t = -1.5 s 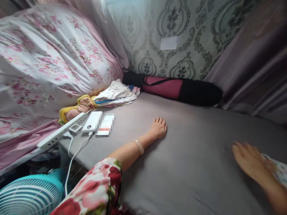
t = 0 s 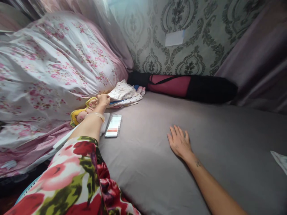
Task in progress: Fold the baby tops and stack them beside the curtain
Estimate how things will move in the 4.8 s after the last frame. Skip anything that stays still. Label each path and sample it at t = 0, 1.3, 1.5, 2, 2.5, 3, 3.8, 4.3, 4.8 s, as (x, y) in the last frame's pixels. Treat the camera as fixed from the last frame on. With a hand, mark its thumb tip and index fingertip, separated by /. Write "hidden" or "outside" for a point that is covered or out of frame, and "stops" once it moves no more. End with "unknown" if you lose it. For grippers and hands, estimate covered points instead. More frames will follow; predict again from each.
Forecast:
white printed long-sleeved baby top: (120, 92) (187, 122) (194, 126) (208, 145) (205, 147) (198, 143) (191, 137) (206, 114) (209, 122)
left hand: (111, 98)/(111, 98) (198, 100)/(194, 99) (187, 114)/(192, 107) (205, 125)/(200, 125) (209, 127)/(203, 127) (177, 135)/(172, 134) (166, 111)/(164, 111) (171, 75)/(173, 76) (179, 84)/(178, 84)
right hand: (169, 135)/(171, 128) (210, 119)/(204, 114) (230, 120)/(223, 116) (237, 153)/(236, 157) (212, 132)/(208, 132) (212, 127)/(209, 130) (218, 125)/(213, 124) (285, 81)/(263, 87) (277, 94)/(261, 95)

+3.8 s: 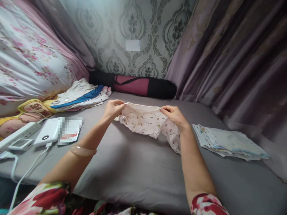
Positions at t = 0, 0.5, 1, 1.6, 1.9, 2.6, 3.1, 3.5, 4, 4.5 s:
white printed long-sleeved baby top: (144, 121) (147, 101) (152, 107) (155, 106) (154, 109) (156, 102) (138, 144) (138, 142) (141, 128) (141, 127)
left hand: (127, 105)/(126, 105) (121, 73)/(124, 74) (130, 81)/(131, 81) (142, 79)/(138, 84) (143, 77)/(140, 80) (133, 83)/(133, 79) (129, 105)/(126, 108) (132, 115)/(131, 117) (135, 107)/(133, 108) (136, 107)/(134, 109)
right hand: (160, 109)/(159, 110) (177, 79)/(174, 83) (179, 87)/(176, 89) (183, 81)/(180, 85) (181, 83)/(181, 87) (186, 89)/(184, 89) (165, 111)/(165, 115) (156, 120)/(158, 121) (156, 112)/(157, 113) (154, 109)/(154, 111)

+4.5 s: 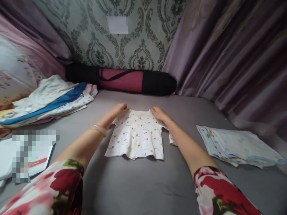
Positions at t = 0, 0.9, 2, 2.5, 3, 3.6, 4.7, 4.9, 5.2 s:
left hand: (129, 109)/(126, 111) (138, 110)/(139, 107) (160, 121)/(161, 116) (160, 124)/(161, 116) (159, 121)/(161, 117) (164, 126)/(162, 116) (166, 128)/(161, 113) (139, 113)/(137, 108) (92, 119)/(90, 121)
right hand: (151, 109)/(151, 112) (171, 116)/(169, 117) (194, 134)/(189, 133) (160, 123)/(163, 118) (187, 128)/(188, 128) (193, 126)/(188, 120) (178, 124)/(180, 119) (178, 123)/(180, 119) (160, 115)/(158, 110)

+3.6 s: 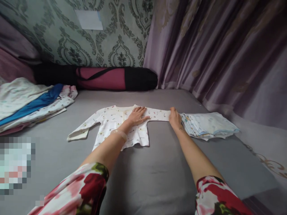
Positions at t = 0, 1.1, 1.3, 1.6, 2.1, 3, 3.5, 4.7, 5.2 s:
left hand: (149, 117)/(147, 109) (151, 119)/(146, 106) (123, 108)/(122, 104) (74, 120)/(73, 123) (97, 111)/(96, 113) unknown
right hand: (174, 113)/(170, 110) (162, 114)/(164, 110) (161, 113)/(164, 109) (145, 108)/(143, 104) (108, 114)/(104, 110) (103, 112)/(103, 109) (98, 114)/(104, 107) (100, 114)/(102, 108) (117, 110)/(116, 106)

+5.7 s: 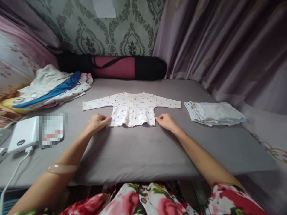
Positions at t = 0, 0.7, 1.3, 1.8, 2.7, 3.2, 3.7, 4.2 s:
left hand: (111, 119)/(107, 124) (112, 119)/(112, 117) (123, 121)/(124, 120) (159, 125)/(158, 124) (162, 128)/(161, 129) (132, 116)/(134, 118) (112, 108)/(112, 111) (113, 104)/(113, 105)
right hand: (156, 118)/(159, 123) (157, 120)/(154, 117) (159, 117)/(156, 118) (161, 106)/(157, 107) (152, 104)/(150, 103) (143, 118)/(143, 110) (122, 123)/(121, 123) (127, 124)/(123, 127)

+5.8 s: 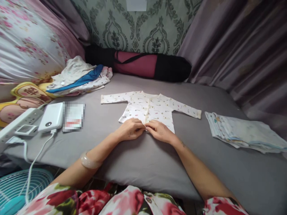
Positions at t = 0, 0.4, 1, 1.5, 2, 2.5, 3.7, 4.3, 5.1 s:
left hand: (144, 128)/(145, 130) (150, 124)/(147, 112) (149, 124)/(148, 114) (149, 125)/(150, 116) (143, 118)/(140, 111) (142, 119)/(136, 110) (147, 125)/(147, 116) stops
right hand: (147, 127)/(145, 130) (148, 113)/(148, 106) (144, 105)/(147, 99) (156, 98)/(161, 95) (142, 97)/(145, 91) (133, 95)/(137, 91) (162, 119)/(164, 111) (175, 117)/(172, 111) (198, 115)/(198, 113)

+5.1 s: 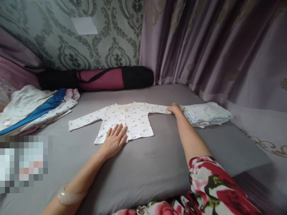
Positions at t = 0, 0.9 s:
left hand: (126, 136)/(126, 128) (129, 124)/(129, 124)
right hand: (170, 110)/(170, 108) (164, 96)/(166, 92)

